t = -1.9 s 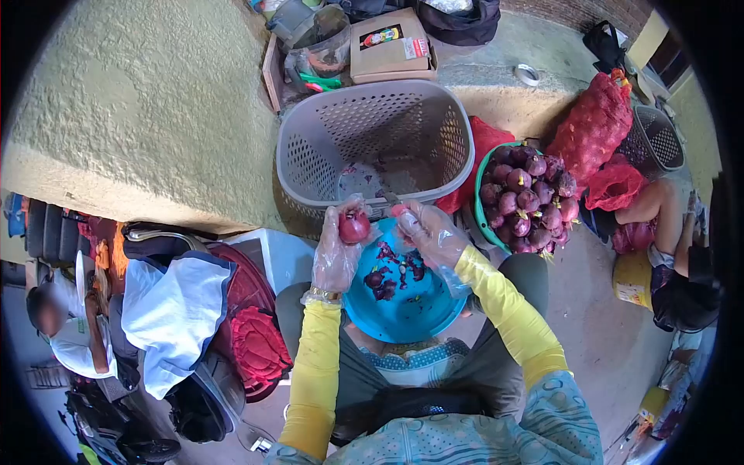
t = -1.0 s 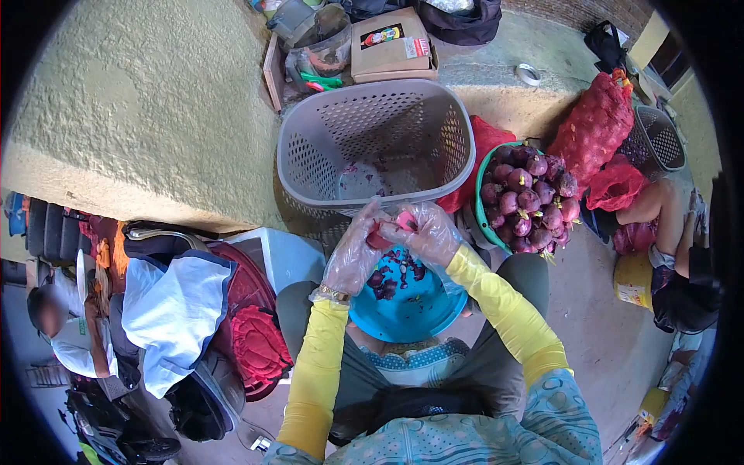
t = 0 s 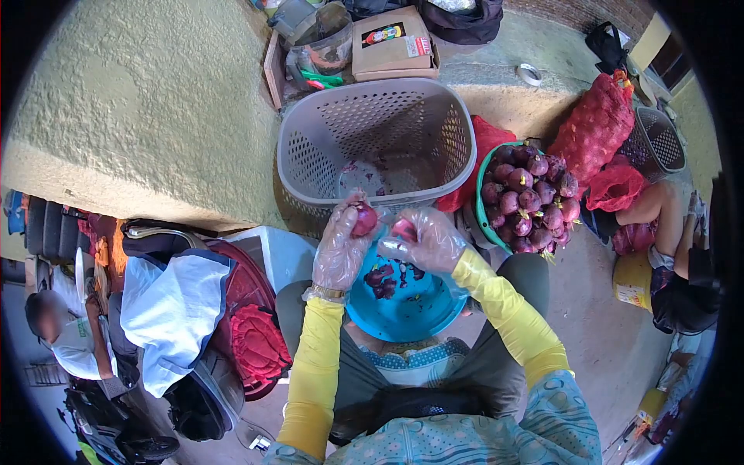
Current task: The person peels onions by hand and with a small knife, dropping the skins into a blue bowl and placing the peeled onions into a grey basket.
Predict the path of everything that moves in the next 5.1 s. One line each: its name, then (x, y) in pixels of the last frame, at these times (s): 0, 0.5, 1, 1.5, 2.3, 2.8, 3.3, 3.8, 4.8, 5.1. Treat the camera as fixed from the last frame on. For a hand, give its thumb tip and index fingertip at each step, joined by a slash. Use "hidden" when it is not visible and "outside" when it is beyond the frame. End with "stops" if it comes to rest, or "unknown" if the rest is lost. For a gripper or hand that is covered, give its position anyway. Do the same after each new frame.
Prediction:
red onion: (360, 220) (372, 224) (348, 215) (360, 223) (365, 224) (368, 223) (373, 220) stops
small knife with pink handle: (399, 227) (405, 215) (394, 259) (392, 222) (389, 226) (391, 226) (393, 227) (396, 234) (406, 214) (404, 216)
left hand: (343, 211)/(356, 195) (360, 210)/(377, 198) (328, 206)/(344, 195) (342, 215)/(357, 203) (345, 212)/(361, 205) (349, 211)/(363, 206) (351, 211)/(370, 199) (359, 215)/(364, 195) (366, 228)/(365, 193) (368, 230)/(366, 193)
right hand: (384, 253)/(399, 238) (384, 232)/(395, 220) (393, 285)/(402, 269) (374, 238)/(396, 229) (370, 240)/(395, 234) (371, 237)/(395, 235) (381, 237)/(392, 234) (383, 247)/(403, 234) (388, 228)/(412, 224) (390, 224)/(405, 224)

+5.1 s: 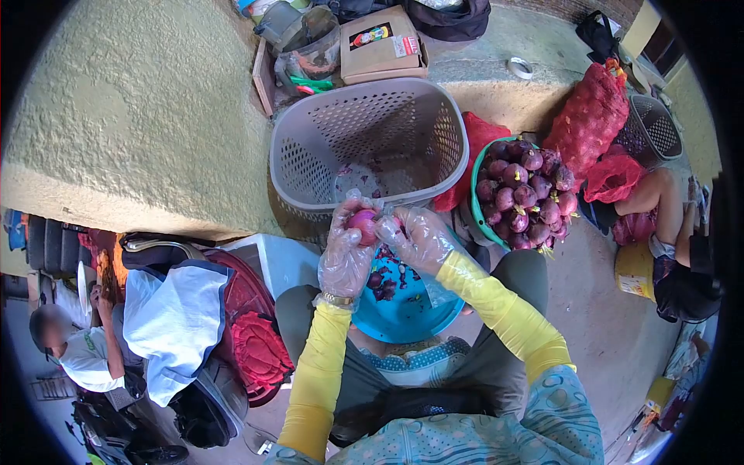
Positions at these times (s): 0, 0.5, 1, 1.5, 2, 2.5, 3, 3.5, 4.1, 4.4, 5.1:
red onion: (362, 227) (363, 223) (367, 238) (356, 233) (347, 227) (341, 226) (365, 230) (377, 237) (373, 237) (372, 237) (364, 230)
small knife with pink handle: (393, 221) (390, 235) (388, 250) (385, 264) (390, 267) (394, 270) (397, 249) (400, 225) (397, 229) (395, 240) (392, 272)
left hand: (356, 237)/(354, 199) (363, 237)/(357, 202) (345, 224)/(360, 202) (343, 224)/(351, 206) (325, 215)/(343, 206) (319, 216)/(336, 208) (344, 216)/(361, 202) (362, 226)/(378, 211) (360, 224)/(379, 210) (354, 223)/(374, 215) (350, 220)/(361, 208)
right hand: (379, 230)/(395, 229) (379, 235)/(384, 247) (383, 236)/(386, 247) (382, 280)/(396, 275) (385, 276)/(400, 270) (396, 307)/(406, 270) (394, 219)/(400, 215) (385, 249)/(408, 231) (385, 244)/(406, 236) (385, 258)/(403, 250) (382, 291)/(404, 275)

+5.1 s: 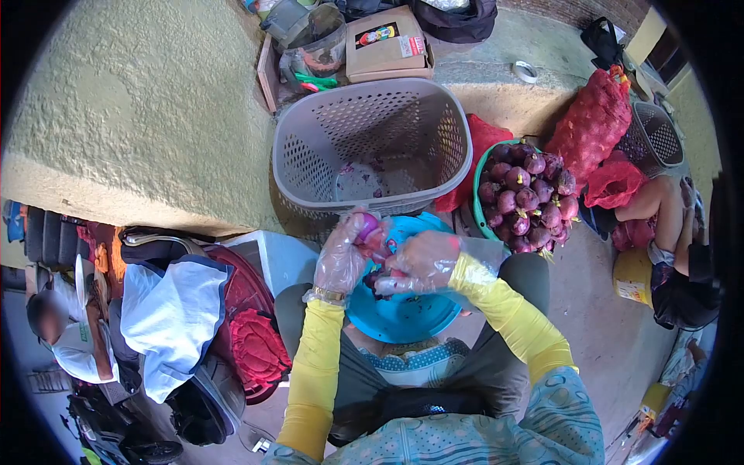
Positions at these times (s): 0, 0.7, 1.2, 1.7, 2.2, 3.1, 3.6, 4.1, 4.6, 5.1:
red onion: (367, 229) (379, 233) (357, 225) (353, 227) (362, 225) (365, 226) (371, 227) stops
small knife with pink handle: (394, 272) (405, 230) (397, 260) (396, 274) (398, 266) (398, 225) (396, 228) (395, 229) (396, 229) (397, 235)
left hand: (353, 219)/(364, 207) (358, 217)/(386, 218) (339, 212)/(362, 209) (328, 211)/(350, 209) (343, 217)/(361, 202) (345, 216)/(365, 202) (353, 219)/(370, 205) stops
right hand: (384, 291)/(406, 275) (382, 243)/(396, 228) (382, 279)/(399, 270) (394, 299)/(395, 281) (393, 287)/(399, 272) (389, 239)/(400, 238) (382, 246)/(399, 231) (379, 242)/(394, 231) (383, 244)/(393, 222) (385, 247)/(395, 232)

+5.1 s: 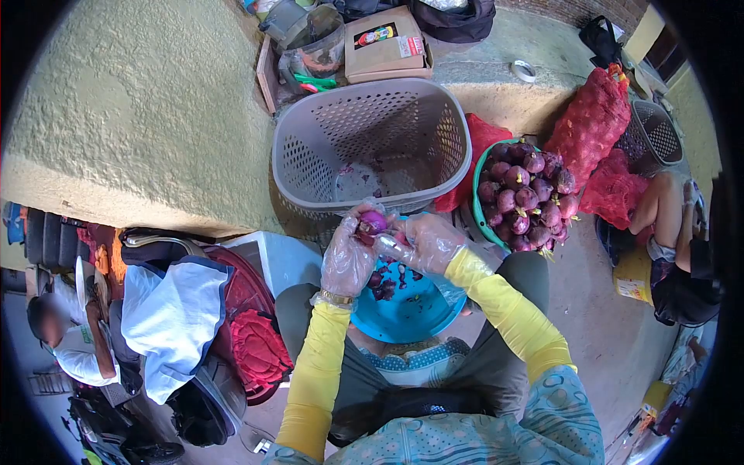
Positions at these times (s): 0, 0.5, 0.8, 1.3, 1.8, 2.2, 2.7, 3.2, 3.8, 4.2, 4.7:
red onion: (372, 226) (374, 226) (374, 224) (374, 231) (358, 226) (352, 224) (364, 230) (369, 231) (376, 227) (365, 224) (362, 227)
small knife with pink handle: (396, 235) (397, 229) (397, 230) (395, 246) (392, 272) (394, 253) (397, 228) (397, 225) (400, 236) (394, 277) (396, 268)
left hand: (351, 217)/(371, 207) (353, 218)/(370, 206) (355, 219)/(369, 204) (353, 219)/(367, 213) (338, 215)/(348, 209) (329, 214)/(345, 207) (345, 219)/(361, 210) (353, 220)/(366, 212) (359, 220)/(373, 210) (345, 214)/(359, 202) (343, 214)/(360, 204)
right hand: (385, 247)/(395, 232) (381, 249)/(401, 225) (382, 243)/(399, 228) (382, 260)/(396, 242) (383, 291)/(407, 272) (381, 286)/(402, 269) (381, 252)/(405, 230) (382, 242)/(406, 229) (386, 248)/(399, 235) (388, 301)/(404, 272) (387, 287)/(408, 263)

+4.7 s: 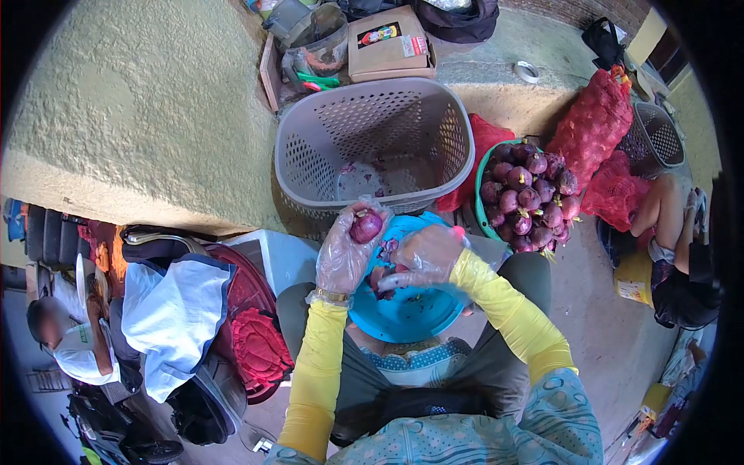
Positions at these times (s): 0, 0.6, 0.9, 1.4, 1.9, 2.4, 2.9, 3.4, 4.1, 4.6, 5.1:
red onion: (365, 226) (377, 229) (375, 229) (379, 228) (364, 220) (355, 218) (350, 220) (359, 180) hidden hidden (348, 190)
small knife with pink handle: (399, 267) (402, 228) (402, 230) (404, 231) (398, 272) (400, 267) hidden hidden hidden hidden hidden
left hand: (346, 213)/(364, 203) (359, 219)/(377, 209) (362, 221)/(376, 209) (363, 219)/(378, 207) (339, 211)/(363, 202) (330, 211)/(363, 207) (327, 212)/(356, 205) (334, 176)/(359, 169) (364, 227)/(380, 220) (364, 218)/(380, 212) (389, 225)/(408, 212)
right hand: (390, 286)/(411, 263) (387, 246)/(414, 232) (386, 246)/(409, 234) (391, 240)/(401, 239) (393, 296)/(409, 270) (394, 290)/(415, 266) (407, 277)/(422, 259) (435, 267)/(428, 258) (544, 171)/(555, 159) (557, 181)/(567, 171) (500, 200)/(513, 161)

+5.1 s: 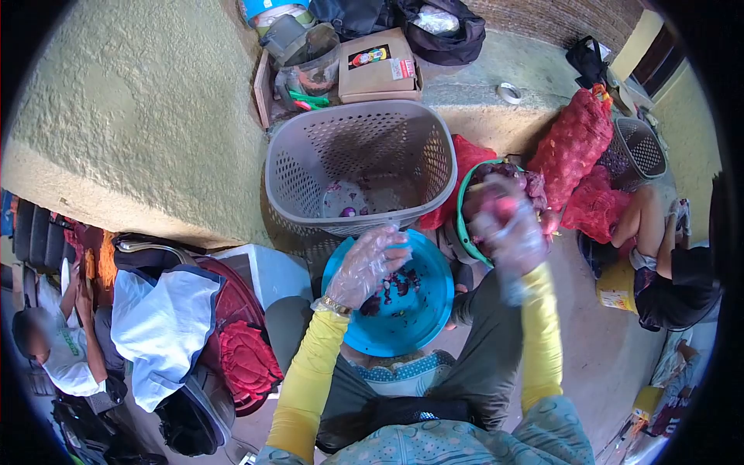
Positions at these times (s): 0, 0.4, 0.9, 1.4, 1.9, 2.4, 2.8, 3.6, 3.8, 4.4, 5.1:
red onion with sprout: (502, 209) (387, 238) (367, 230) (374, 234) (377, 240) (378, 244) (354, 229) (376, 243) (377, 245) (368, 237) (336, 226)
small knife with pink handle: hidden (395, 257) (430, 252) (422, 228) (409, 235) (421, 232) (390, 270) (418, 237) (418, 235) (405, 259) (403, 267)
left hand: (376, 241)/(393, 229) (369, 239)/(392, 228) (363, 238)/(361, 208) (375, 246)/(373, 213) (358, 235)/(377, 218) (364, 230)/(382, 229) (331, 219)/(357, 212) (376, 243)/(384, 223) (371, 238)/(385, 226) (341, 226)/(370, 223) (318, 218)/(340, 213)
right hand: (480, 217)/(493, 181) (380, 259)/(394, 217) (427, 234)/(415, 228) (393, 252)/(402, 225) (383, 254)/(396, 225) (393, 250)/(398, 236) (379, 301)/(379, 287) (385, 258)/(390, 236) (390, 254)/(396, 240) (386, 281)/(390, 276) (388, 285)/(390, 282)

